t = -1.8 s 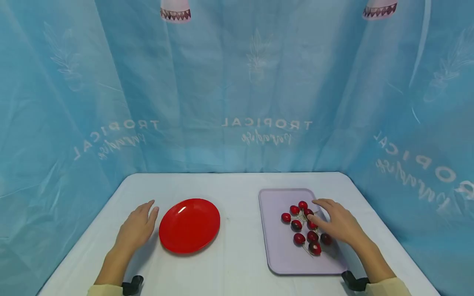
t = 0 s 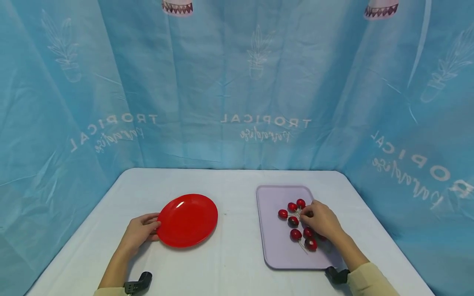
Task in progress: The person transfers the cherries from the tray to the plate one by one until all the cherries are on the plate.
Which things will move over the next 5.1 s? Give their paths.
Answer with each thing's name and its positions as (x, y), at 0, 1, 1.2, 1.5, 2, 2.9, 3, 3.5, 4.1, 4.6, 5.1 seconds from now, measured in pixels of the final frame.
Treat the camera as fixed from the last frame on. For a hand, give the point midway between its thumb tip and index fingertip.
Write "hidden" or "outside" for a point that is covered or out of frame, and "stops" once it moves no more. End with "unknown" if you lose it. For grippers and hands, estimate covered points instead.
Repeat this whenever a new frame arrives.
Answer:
pair of red cherries: (296, 206) (287, 204) (285, 203) (282, 204) (277, 202) (265, 200) (263, 200) (255, 200) (246, 200) (238, 201) (231, 201)
right hand: (302, 218) (300, 202) (298, 201) (294, 200) (289, 198) (275, 196) (273, 195) (266, 194) (256, 196) (248, 196) (240, 196)

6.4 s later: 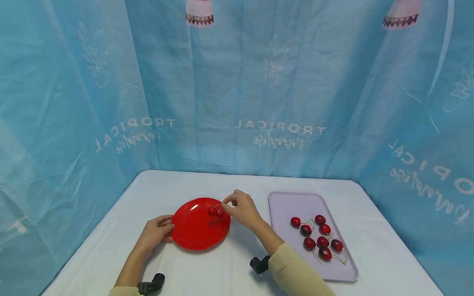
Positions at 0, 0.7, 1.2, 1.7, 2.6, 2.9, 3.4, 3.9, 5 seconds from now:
pair of red cherries: (216, 211) (197, 215) (191, 219) stops
right hand: (223, 205) (203, 211) (196, 225) (200, 225) (209, 220) (214, 218) (221, 215) (229, 214) (243, 212)

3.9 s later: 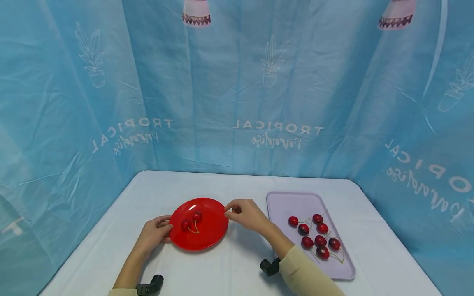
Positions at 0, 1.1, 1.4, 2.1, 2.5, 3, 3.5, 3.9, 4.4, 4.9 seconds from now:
right hand: (227, 213) (241, 212) (244, 212) (255, 211) (260, 210) (265, 209) (278, 206) (286, 207) (298, 210) (308, 213)

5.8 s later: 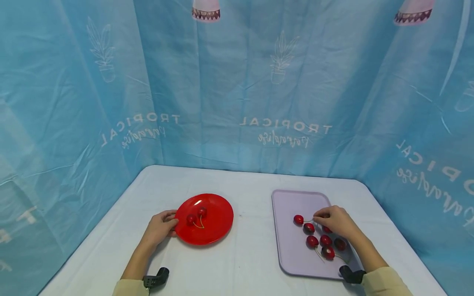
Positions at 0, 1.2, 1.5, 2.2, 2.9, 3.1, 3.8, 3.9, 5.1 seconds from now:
pair of red cherries: (304, 224) (300, 217) (299, 216) (291, 213) (280, 211) (276, 211) (263, 212) (261, 213) (240, 209)
right hand: (315, 220) (313, 214) (311, 212) (303, 209) (292, 207) (288, 207) (273, 208) (272, 208) (249, 204)

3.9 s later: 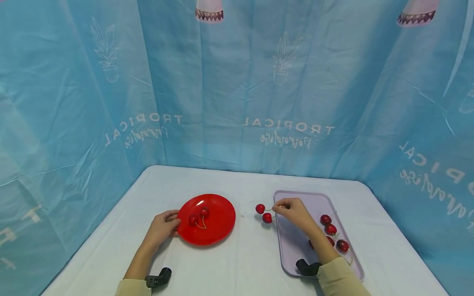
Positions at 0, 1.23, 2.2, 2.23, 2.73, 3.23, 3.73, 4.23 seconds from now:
pair of red cherries: (264, 214) (242, 210) (226, 210) (226, 210) (219, 211) (215, 211) stops
right hand: (274, 209) (251, 205) (236, 204) (235, 204) (230, 204) (225, 205) (226, 206) (233, 206)

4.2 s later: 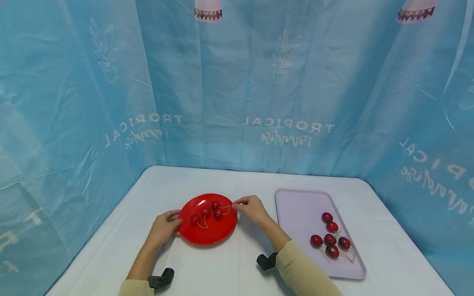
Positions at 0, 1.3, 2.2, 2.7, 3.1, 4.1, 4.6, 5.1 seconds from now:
right hand: (234, 206) (252, 203) (267, 200) (276, 200) (284, 200) (302, 201) (312, 199) (324, 201)

